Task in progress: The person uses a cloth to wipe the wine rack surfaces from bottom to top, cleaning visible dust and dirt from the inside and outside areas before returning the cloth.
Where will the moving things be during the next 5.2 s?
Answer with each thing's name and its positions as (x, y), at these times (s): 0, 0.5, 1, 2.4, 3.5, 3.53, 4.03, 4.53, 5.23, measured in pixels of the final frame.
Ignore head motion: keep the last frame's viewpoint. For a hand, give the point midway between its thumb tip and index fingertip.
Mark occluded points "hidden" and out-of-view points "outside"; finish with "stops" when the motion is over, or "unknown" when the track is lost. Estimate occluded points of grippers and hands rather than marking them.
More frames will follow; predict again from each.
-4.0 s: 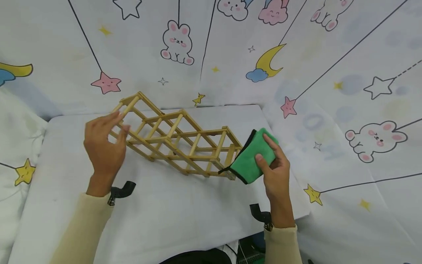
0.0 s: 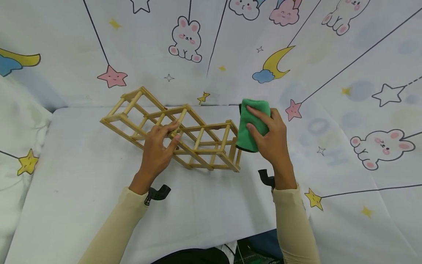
wooden lattice wine rack: (176, 135) (176, 136) (176, 136) (170, 139) (170, 141) (170, 141) (171, 141) (171, 142) (169, 138)
left hand: (181, 131) (180, 131) (180, 131) (184, 139) (187, 142) (187, 142) (188, 142) (187, 143) (182, 139)
right hand: (248, 118) (206, 116) (201, 123) (201, 120) (197, 112) (198, 111) (200, 110) (194, 116) (251, 117)

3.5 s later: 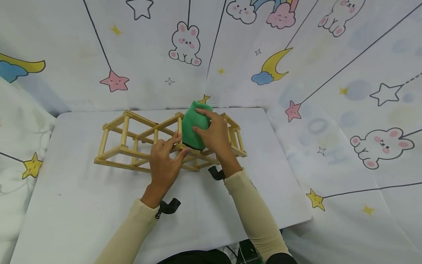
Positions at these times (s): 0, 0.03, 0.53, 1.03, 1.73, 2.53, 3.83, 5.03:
left hand: (187, 143) (187, 143) (188, 144) (187, 144) (182, 140) stops
right hand: (197, 114) (198, 112) (199, 111) (194, 118) (250, 118) (219, 145) (206, 142) (208, 142)

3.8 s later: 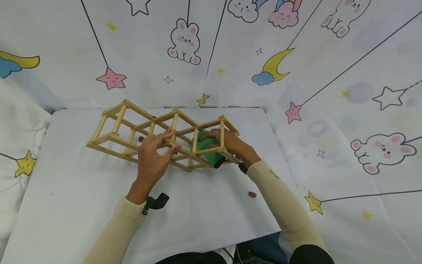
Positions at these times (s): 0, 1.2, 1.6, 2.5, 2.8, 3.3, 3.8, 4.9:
wooden lattice wine rack: (166, 139) (166, 139) (166, 139) (169, 145) (170, 144) stops
left hand: (178, 140) (180, 140) (180, 140) (186, 144) (187, 145) (187, 145) (187, 145) (126, 149)
right hand: (205, 143) (207, 143) (221, 138) (223, 108) (192, 118) unknown

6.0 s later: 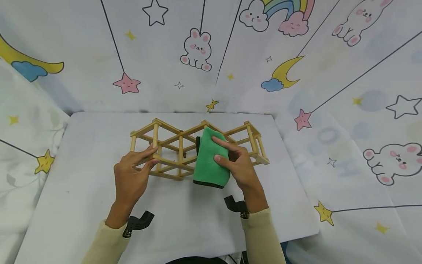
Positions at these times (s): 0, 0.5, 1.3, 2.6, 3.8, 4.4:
left hand: (158, 154) (166, 155) stops
right hand: (214, 148) (215, 127) (190, 130) unknown

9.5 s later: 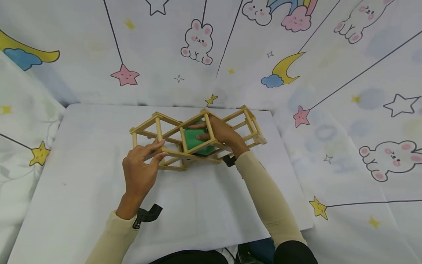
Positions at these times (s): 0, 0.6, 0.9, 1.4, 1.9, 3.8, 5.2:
left hand: (166, 148) (167, 148) (166, 147) (167, 147) (167, 147) (168, 148) (140, 159)
right hand: (195, 133) (195, 136) (196, 137) (203, 132) (229, 112) unknown

